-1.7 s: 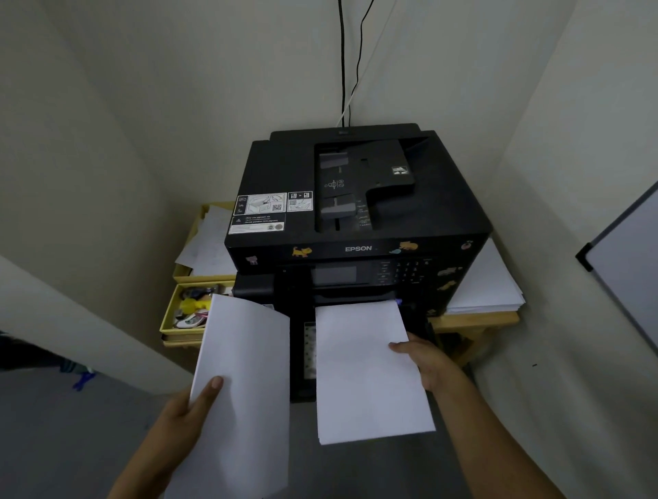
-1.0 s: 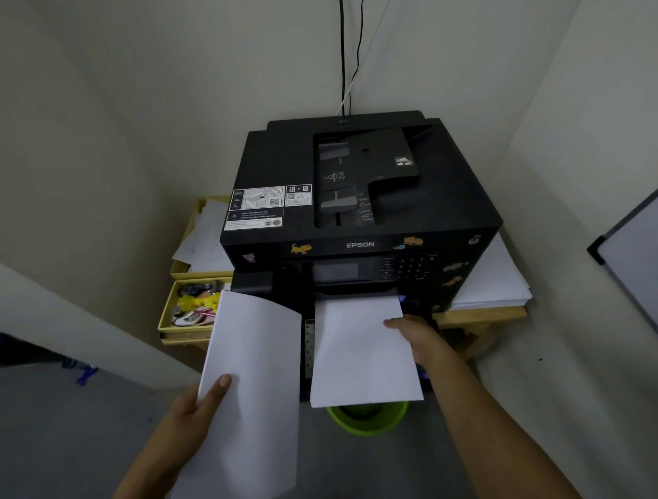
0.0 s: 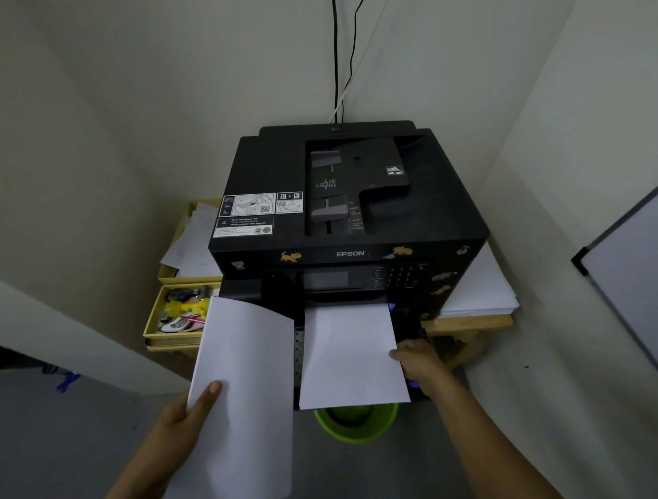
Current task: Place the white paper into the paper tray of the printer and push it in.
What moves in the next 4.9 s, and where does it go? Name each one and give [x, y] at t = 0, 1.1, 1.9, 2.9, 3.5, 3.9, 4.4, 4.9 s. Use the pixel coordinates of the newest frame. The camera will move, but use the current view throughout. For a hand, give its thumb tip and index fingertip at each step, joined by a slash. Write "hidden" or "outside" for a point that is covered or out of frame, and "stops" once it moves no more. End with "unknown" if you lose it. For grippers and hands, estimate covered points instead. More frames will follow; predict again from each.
stack of white paper: [242, 399] [247, 401] [256, 400] [264, 420] [258, 417] [255, 417] [315, 422] [331, 422]
black printer paper tray: [403, 345] [403, 345] [403, 345] [403, 345] [403, 345] [403, 345] [350, 382] [351, 386]
left hand: [217, 380]/[223, 400] [220, 380]/[226, 403] [233, 377]/[238, 396] [233, 406]/[238, 424] [226, 406]/[231, 424] [224, 413]/[228, 430] [300, 426]/[304, 415] [310, 434]/[321, 416]
right hand: [394, 359]/[395, 365] [389, 357]/[391, 355] [386, 365]/[389, 361] [377, 370]/[383, 340] [374, 377]/[362, 352] [375, 377]/[370, 358] [401, 381]/[404, 364] [380, 406]/[389, 382]

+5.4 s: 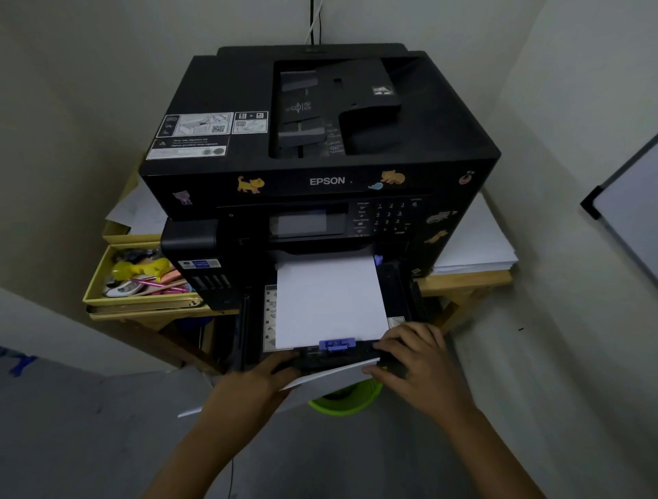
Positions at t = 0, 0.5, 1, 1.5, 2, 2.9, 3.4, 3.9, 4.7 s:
stack of white paper: [329, 299] [328, 299] [325, 280] [325, 275] [325, 265] [353, 260] [357, 259] hidden hidden
stack of white paper: [308, 387] [308, 388] [307, 341] [308, 323] [312, 310] [308, 284] [310, 279] [311, 272] [311, 270]
black printer paper tray: [332, 351] [332, 350] [327, 311] [328, 297] [365, 286] [366, 265] [367, 262] [373, 255] [376, 247]
left hand: [289, 392]/[299, 386] [288, 386]/[300, 375] [288, 346]/[298, 334] [282, 331]/[286, 322] [284, 311]/[287, 297] [277, 287]/[277, 293] [277, 284]/[277, 286] [280, 275]/[279, 275] [280, 273]/[279, 274]
right hand: [368, 366]/[378, 346] [369, 364]/[379, 346] [360, 326]/[371, 311] [384, 314]/[394, 298] [381, 299]/[396, 282] [380, 278]/[412, 268] [381, 274]/[396, 278] [378, 266]/[394, 270] [379, 259]/[393, 263]

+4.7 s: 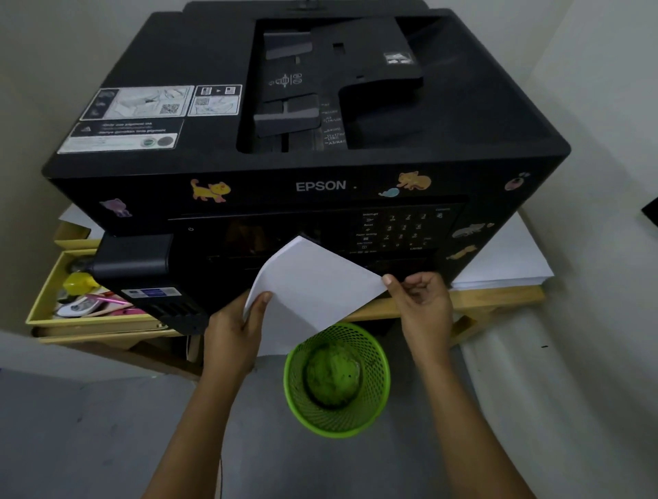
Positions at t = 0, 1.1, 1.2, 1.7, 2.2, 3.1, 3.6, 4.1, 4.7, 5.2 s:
stack of white paper: [303, 290] [300, 387] [296, 398] [275, 417] [206, 429] [207, 416] [204, 344] [222, 305] [226, 305] [233, 318]
black printer paper tray: [386, 268] [314, 284] stops
black printer paper tray: hidden [373, 297] [373, 297] [373, 297] [373, 297] [316, 298] [320, 297] [321, 297] [323, 302] [335, 323]
left hand: [263, 296]/[263, 294] [259, 377]/[261, 371] [251, 385]/[258, 378] [238, 403]/[231, 387] [176, 413]/[179, 409] [174, 406]/[179, 395] [173, 345]/[173, 326] [183, 312]/[180, 300] [183, 313]/[177, 295] [183, 318]/[181, 296]
right hand: [388, 278]/[405, 283] [342, 356]/[346, 332] [337, 361]/[343, 339] [315, 378]/[315, 369] [333, 298]/[332, 300] [327, 286]/[328, 294] [325, 284]/[342, 290] [325, 284]/[342, 287] [327, 299]/[339, 303] [336, 331]/[330, 337]

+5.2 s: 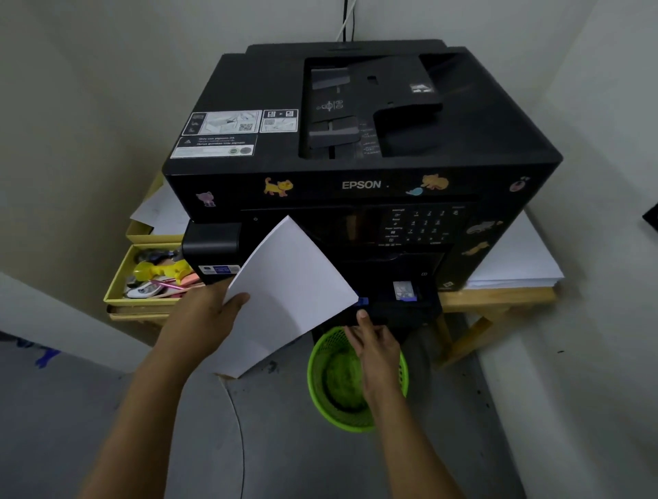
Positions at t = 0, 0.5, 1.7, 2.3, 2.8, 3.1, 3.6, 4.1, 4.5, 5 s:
stack of white paper: [281, 295] [274, 333] [263, 340] [306, 370] [334, 391] [339, 399] [350, 392] [361, 366] [363, 344] [361, 334]
black printer paper tray: [365, 303] [367, 320] [366, 336] [425, 307] stops
left hand: [243, 291]/[240, 276] [241, 318]/[237, 317] [230, 333]/[226, 336] [278, 359]/[281, 347] [307, 363]/[296, 358] [302, 363]/[300, 364] [306, 357]/[306, 357] [319, 333]/[320, 335] [323, 318]/[322, 324] [322, 315]/[318, 318]
right hand: [364, 315]/[357, 323] [366, 340]/[365, 335] [376, 377]/[378, 395] [370, 363]/[360, 359] [380, 357]/[379, 338] [380, 370]/[379, 353] [395, 372]/[387, 359] [404, 344]/[396, 343] [402, 328]/[396, 330] [398, 325]/[392, 323]

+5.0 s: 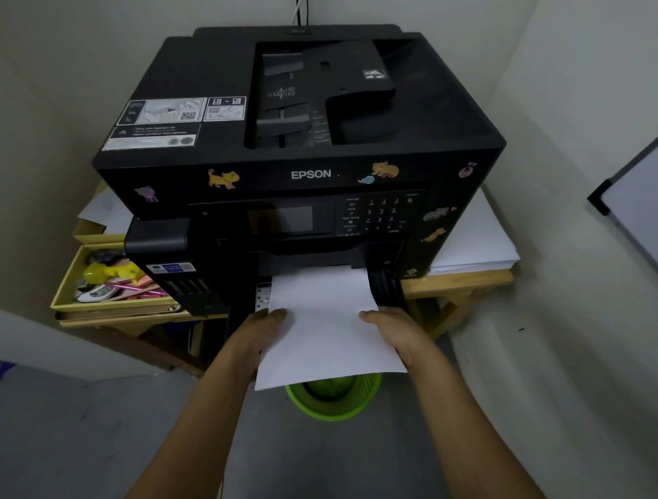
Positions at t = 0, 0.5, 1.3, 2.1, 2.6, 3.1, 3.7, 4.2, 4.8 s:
stack of white paper: [326, 325] [324, 322] [322, 321] [321, 314] [321, 320] [320, 306] stops
left hand: [285, 308]/[283, 312] [283, 306]/[276, 311] [282, 300]/[267, 306] [278, 287]/[275, 298] [270, 326]/[279, 316] [270, 299]/[268, 293] [265, 323]/[261, 299] [263, 316]/[263, 291] [269, 318]/[264, 304]
right hand: [361, 314]/[356, 313] [358, 306]/[353, 304] [356, 303]/[353, 302] [354, 286]/[352, 292] [369, 315]/[358, 309] [363, 293]/[356, 289] [374, 315]/[365, 302] [371, 308]/[364, 296] [366, 314]/[368, 301]

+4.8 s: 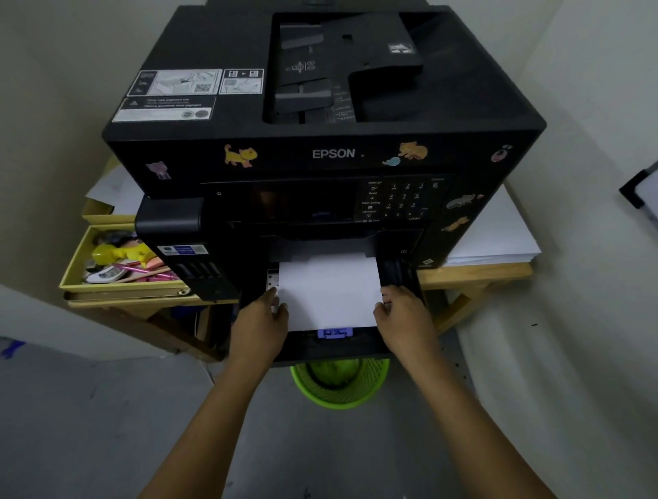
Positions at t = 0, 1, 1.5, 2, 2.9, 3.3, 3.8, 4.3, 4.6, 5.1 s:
stack of white paper: [329, 292] [329, 292] [329, 292] [330, 293] [329, 276] [328, 269] [330, 266] [333, 256] [341, 254] hidden
black printer paper tray: [332, 341] [331, 340] [332, 341] [333, 340] [331, 310] [330, 290] [330, 286] [330, 269] [330, 266] [329, 264]
left hand: [280, 305]/[276, 290] [305, 363]/[297, 324] [296, 371]/[287, 331] [290, 362]/[284, 321] [292, 326]/[284, 298] [283, 323]/[280, 285] [281, 303]/[272, 242] [287, 289]/[273, 234] [289, 286]/[274, 232] [288, 283]/[269, 230]
right hand: [380, 304]/[382, 290] [360, 358]/[362, 317] [376, 359]/[375, 326] [380, 353]/[376, 325] [375, 324]/[370, 297] [370, 306]/[367, 276] [365, 297]/[393, 229] [366, 278]/[391, 227] [365, 273]/[391, 225] [366, 270]/[394, 223]

